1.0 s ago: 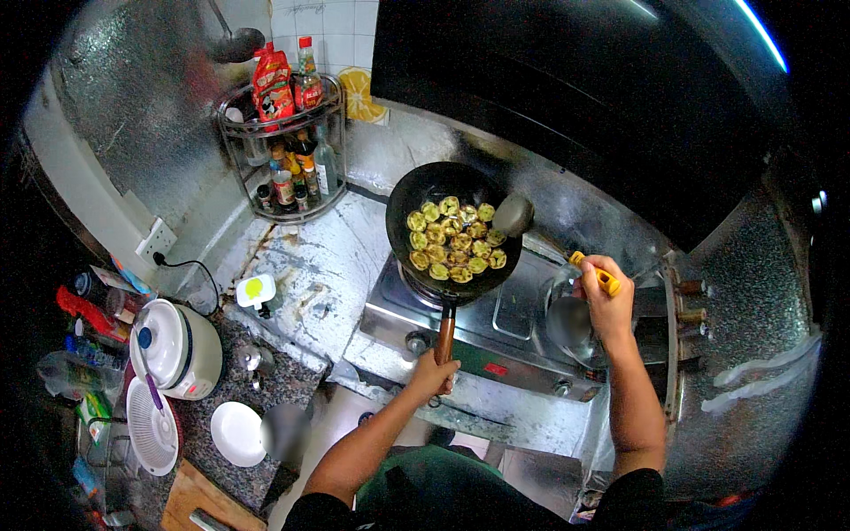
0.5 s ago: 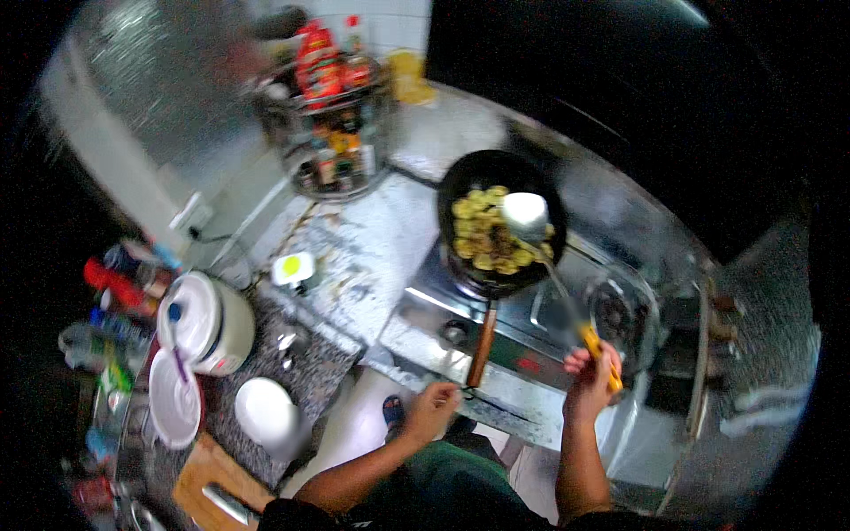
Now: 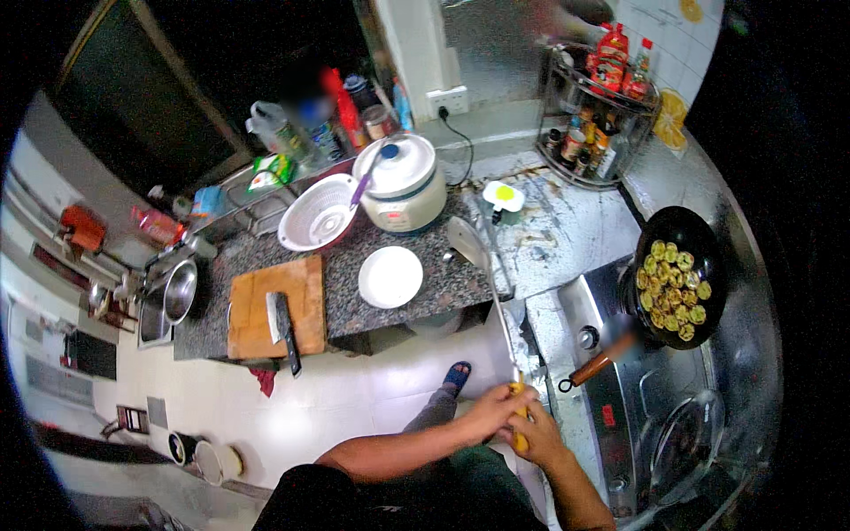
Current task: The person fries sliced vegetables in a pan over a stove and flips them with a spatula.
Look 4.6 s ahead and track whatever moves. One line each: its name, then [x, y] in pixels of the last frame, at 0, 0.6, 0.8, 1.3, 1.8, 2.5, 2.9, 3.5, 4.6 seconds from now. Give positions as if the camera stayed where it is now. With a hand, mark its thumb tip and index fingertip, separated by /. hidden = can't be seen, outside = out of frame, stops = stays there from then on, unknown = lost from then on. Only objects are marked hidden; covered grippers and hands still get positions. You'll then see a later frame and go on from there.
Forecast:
metal spatula with yellow handle: [502, 321] [429, 302] [448, 287] [453, 276] [460, 275] stops
black wok with wooden handle: [679, 277] [679, 277] [679, 277] [679, 277] [679, 277] [679, 277] [679, 277] [679, 277] [692, 291]
left hand: [532, 392]/[538, 398] [413, 397]/[411, 388] [365, 435]/[360, 426] [342, 417]/[345, 412] [354, 416]/[356, 411] [360, 442]/[358, 437] [355, 438]/[352, 433] [350, 433]/[347, 429] [369, 427]/[370, 419]
right hand: [502, 433]/[509, 413] [490, 334]/[491, 320] [506, 308]/[506, 297] [507, 295]/[514, 282] [589, 388]/[578, 381] [579, 340]/[587, 347] [585, 338]/[586, 353] [586, 343]/[592, 353] [603, 376]/[604, 381]

